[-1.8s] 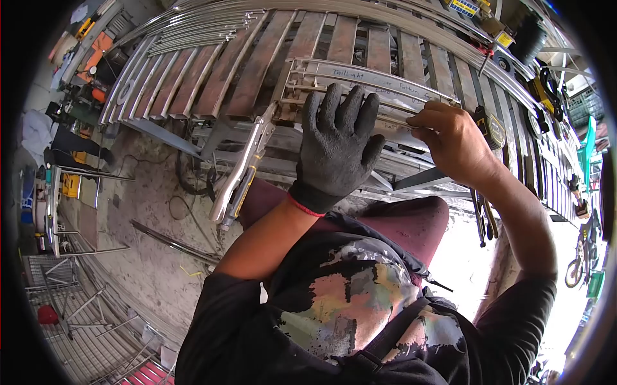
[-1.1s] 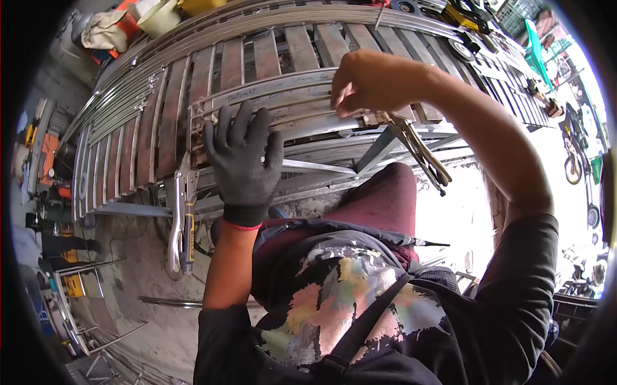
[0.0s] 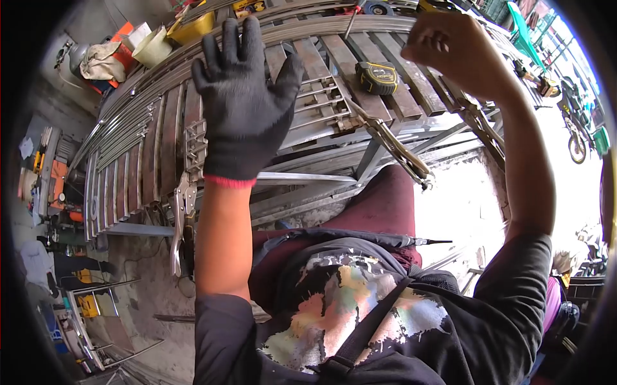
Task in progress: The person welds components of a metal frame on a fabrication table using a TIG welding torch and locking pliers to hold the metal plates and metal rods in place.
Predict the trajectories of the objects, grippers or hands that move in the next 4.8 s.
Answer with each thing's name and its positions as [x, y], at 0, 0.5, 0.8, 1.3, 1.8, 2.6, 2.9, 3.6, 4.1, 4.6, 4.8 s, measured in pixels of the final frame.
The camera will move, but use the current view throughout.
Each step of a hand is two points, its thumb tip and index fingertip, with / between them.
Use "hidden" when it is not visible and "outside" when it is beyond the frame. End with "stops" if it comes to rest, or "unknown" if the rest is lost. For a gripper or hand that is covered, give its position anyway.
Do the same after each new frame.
black TIG welding torch: [397, 240] [397, 240] [397, 240] [397, 240] [397, 240] [419, 259] [467, 247] hidden [427, 6] outside outside
left hand: [298, 62]/[252, 17] [313, 89]/[281, 69] [313, 95]/[296, 78] [310, 65]/[276, 33] [306, 90]/[274, 70] [308, 127]/[284, 86] [330, 216]/[326, 184] [293, 84]/[296, 61] [293, 62]/[290, 52] [275, 111]/[229, 88] [278, 111]/[232, 92]
right hand: [405, 50]/[415, 44] [471, 224]/[483, 215] [450, 268]/[454, 252] [468, 230]/[472, 214] [465, 201]/[464, 189] [429, 246]/[423, 250] [470, 238]/[466, 240] unknown

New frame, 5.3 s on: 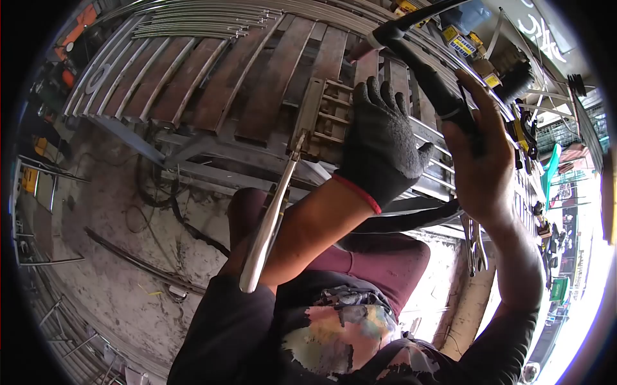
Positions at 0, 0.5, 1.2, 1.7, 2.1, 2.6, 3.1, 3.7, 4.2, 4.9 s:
black TIG welding torch: [434, 89] [398, 90] [395, 92] [397, 93] [405, 93] [403, 96] stops
left hand: [429, 143]/[396, 85] [422, 134]/[409, 109] [425, 138]/[414, 119] [421, 140]/[410, 113] [423, 140]/[410, 100] [422, 137]/[420, 112] [425, 137]/[423, 109] [425, 135]/[421, 108] [425, 138]/[424, 113] [426, 142]/[425, 115]
right hand: [449, 125]/[461, 77] [418, 125]/[424, 81] [417, 125]/[418, 82] [417, 126]/[419, 83] [424, 127]/[437, 83] [418, 122]/[424, 78] [417, 123]/[419, 78] [416, 124]/[414, 81] [418, 123]/[427, 77] [413, 123]/[413, 81]

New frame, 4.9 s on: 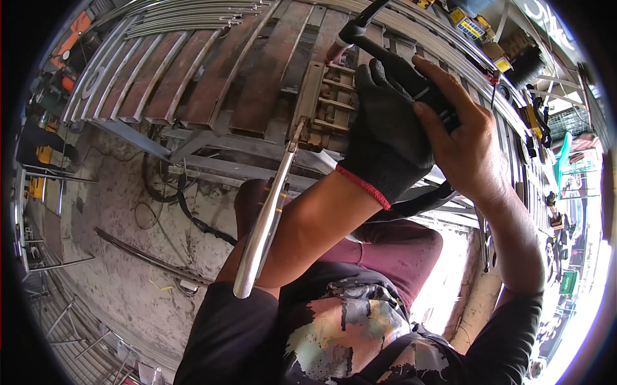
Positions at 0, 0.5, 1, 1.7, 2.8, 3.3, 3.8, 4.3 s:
black TIG welding torch: [405, 75] [409, 74] [417, 91] [411, 96] [411, 98] [406, 113] [401, 115] [400, 115]
left hand: [437, 128]/[435, 98] [441, 123]/[436, 93] [433, 159]/[406, 95] [415, 144]/[399, 104] [414, 144]/[397, 105] [409, 150]/[398, 114] [410, 150]/[402, 111] [411, 151]/[406, 115]
right hand: [423, 106]/[420, 59] [426, 107]/[431, 53] [434, 130]/[444, 76] [426, 130]/[436, 80] [427, 130]/[441, 78] [425, 150]/[439, 97] [425, 155]/[434, 103] [426, 155]/[434, 104]

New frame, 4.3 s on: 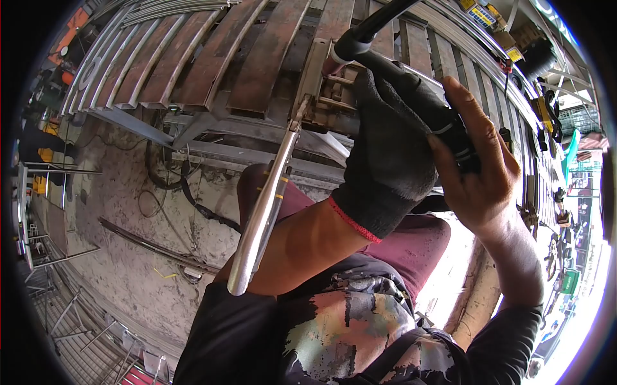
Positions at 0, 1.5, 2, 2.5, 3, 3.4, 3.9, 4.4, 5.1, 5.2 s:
black TIG welding torch: [413, 92] [419, 95] [421, 96] [423, 98] [423, 111] [418, 113] [414, 112] [546, 110] [420, 136] [420, 138]
left hand: [423, 134]/[417, 95] [435, 135]/[436, 101] [440, 132]/[442, 113] [430, 135]/[430, 103] [419, 139]/[417, 100] [419, 139]/[424, 114] [426, 145]/[423, 119] [447, 138]/[411, 68] [421, 143]/[415, 113] [434, 130]/[425, 97]
right hand: [440, 138]/[452, 80] [440, 138]/[451, 81] [437, 138]/[448, 81] [442, 140]/[465, 82] [443, 153]/[465, 96] [440, 157]/[456, 98] [439, 158]/[447, 101] [540, 164]/[578, 118] [427, 186]/[459, 123] [425, 184]/[461, 122]

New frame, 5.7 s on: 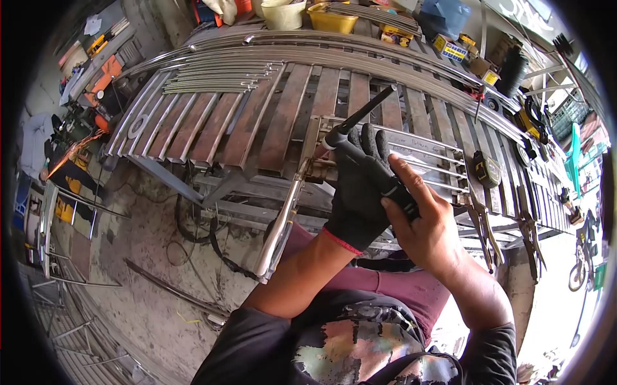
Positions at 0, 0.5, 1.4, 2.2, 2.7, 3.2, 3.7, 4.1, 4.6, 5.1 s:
black TIG welding torch: [374, 169] [374, 170] [373, 170] [373, 171] [410, 167] [398, 175] [402, 173] [386, 176] [379, 171] [379, 168]
left hand: [367, 165]/[384, 165] [367, 163]/[392, 160] [358, 156]/[382, 151] [401, 187]/[403, 176] [405, 179]/[379, 141] [403, 178]/[393, 162] [398, 195]/[379, 150] [378, 190]/[372, 158] stops
right hand: [389, 206]/[395, 155] [389, 204]/[390, 154] [388, 203]/[394, 152] [389, 207]/[389, 159] [422, 200]/[446, 148] [405, 211]/[421, 157] [409, 207]/[427, 158] [396, 207]/[409, 156] [390, 201]/[399, 152] [392, 195]/[394, 143]

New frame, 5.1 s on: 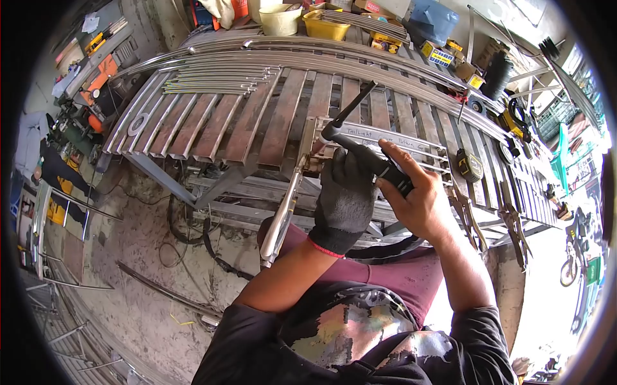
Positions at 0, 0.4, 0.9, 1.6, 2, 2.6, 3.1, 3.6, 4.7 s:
black TIG welding torch: [370, 161] [369, 159] [375, 153] [567, 184] [581, 161] [500, 135] [489, 123] [483, 118] [548, 192]
left hand: [366, 181]/[361, 155] [368, 179]/[362, 155] [371, 182]/[360, 153] [387, 182]/[371, 161] [432, 144]/[425, 103] [425, 161]/[407, 122] [427, 161]/[411, 123] [417, 162]/[410, 124] unknown
right hand: [382, 185]/[383, 139] [381, 183]/[380, 140] [387, 179]/[391, 132] [556, 205]/[580, 187] [570, 161]/[586, 146] [509, 162]/[517, 129] [499, 149]/[509, 114] [487, 134]/[494, 116] unknown

